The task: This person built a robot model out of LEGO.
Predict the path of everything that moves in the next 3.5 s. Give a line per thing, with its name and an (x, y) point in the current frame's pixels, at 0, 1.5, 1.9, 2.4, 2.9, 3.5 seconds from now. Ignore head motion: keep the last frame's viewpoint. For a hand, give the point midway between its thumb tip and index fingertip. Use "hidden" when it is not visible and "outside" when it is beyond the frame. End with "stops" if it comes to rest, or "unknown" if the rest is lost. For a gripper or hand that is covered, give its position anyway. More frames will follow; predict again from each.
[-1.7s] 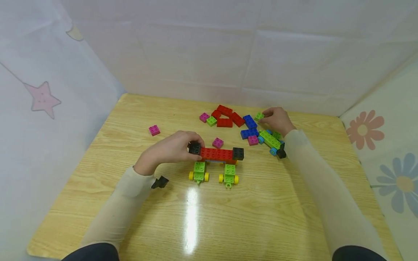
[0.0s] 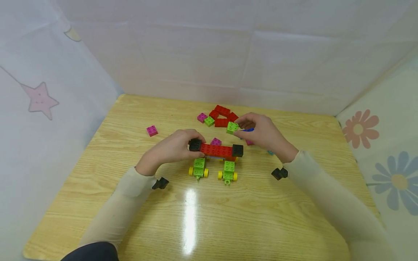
wheeled LEGO robot base with red and black bricks: (216, 154) (216, 154) (216, 154) (216, 154) (216, 153) (233, 151)
lime green square brick: (233, 128) (222, 147) (222, 148) (221, 148) (222, 148) (240, 146)
left hand: (199, 150) (213, 149) (213, 149) (213, 149) (212, 147) (199, 126)
right hand: (229, 129) (217, 149) (217, 150) (217, 150) (218, 149) (237, 146)

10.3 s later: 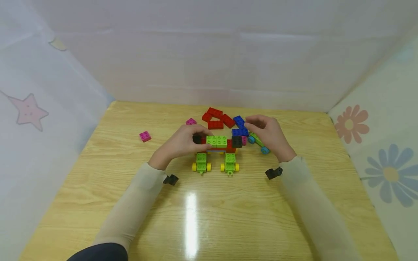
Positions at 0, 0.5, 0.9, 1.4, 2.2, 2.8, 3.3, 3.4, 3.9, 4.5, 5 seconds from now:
blue rectangular brick: (240, 133) (240, 133) (240, 133) (239, 132) (240, 132) (238, 128) (224, 127) (222, 128) (214, 134) stops
left hand: (207, 143) (206, 143) (206, 143) (206, 143) (206, 143) (206, 143) (206, 142) (206, 142) (202, 135) (202, 138) (201, 139)
right hand: (239, 122) (239, 127) (238, 130) (239, 132) (239, 133) (237, 129) (225, 128) (222, 129) (216, 136) stops

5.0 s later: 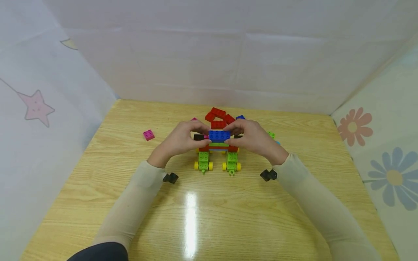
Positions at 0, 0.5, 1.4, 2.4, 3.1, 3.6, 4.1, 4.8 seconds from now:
right hand: (219, 137) (219, 137) (219, 139) (223, 134) (236, 126) (241, 121) (240, 122) (238, 125)

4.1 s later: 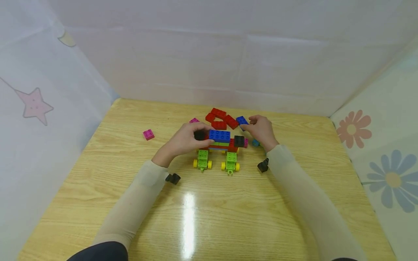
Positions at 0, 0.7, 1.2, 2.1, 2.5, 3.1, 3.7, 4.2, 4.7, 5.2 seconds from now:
blue rectangular brick: (243, 122) (243, 122) (242, 122) (243, 122) (243, 119) (235, 118) (229, 120) (226, 121) (225, 124) (222, 129)
left hand: (208, 137) (208, 137) (208, 138) (208, 137) (208, 138) (208, 137) (208, 136) (207, 131) (206, 126) (206, 127)
right hand: (240, 123) (238, 126) (239, 126) (240, 125) (240, 122) (233, 121) (228, 122) (226, 124) (224, 126) (221, 128)

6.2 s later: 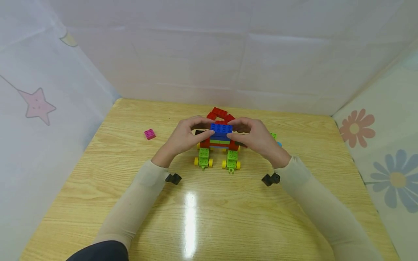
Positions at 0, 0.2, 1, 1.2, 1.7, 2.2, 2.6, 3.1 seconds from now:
wheeled LEGO robot base with red and black bricks: (219, 147) (219, 147) (219, 147) (219, 147) (218, 147) (213, 149) (207, 149) (207, 149)
lime green square brick: (225, 142) (225, 142) (225, 142) (225, 142) (224, 142) (219, 144) (212, 144) (213, 144)
lime green square brick: (215, 141) (215, 141) (215, 141) (215, 141) (214, 142) (209, 143) (203, 144) (203, 144)
blue rectangular brick: (220, 138) (220, 138) (220, 138) (220, 138) (220, 137) (215, 139) (208, 140) (208, 140)
blue rectangular brick: (221, 130) (222, 130) (222, 130) (222, 130) (221, 130) (215, 131) (208, 132) (208, 132)
right hand: (222, 130) (223, 129) (223, 131) (223, 131) (222, 131) (217, 133) (211, 131) (230, 115)

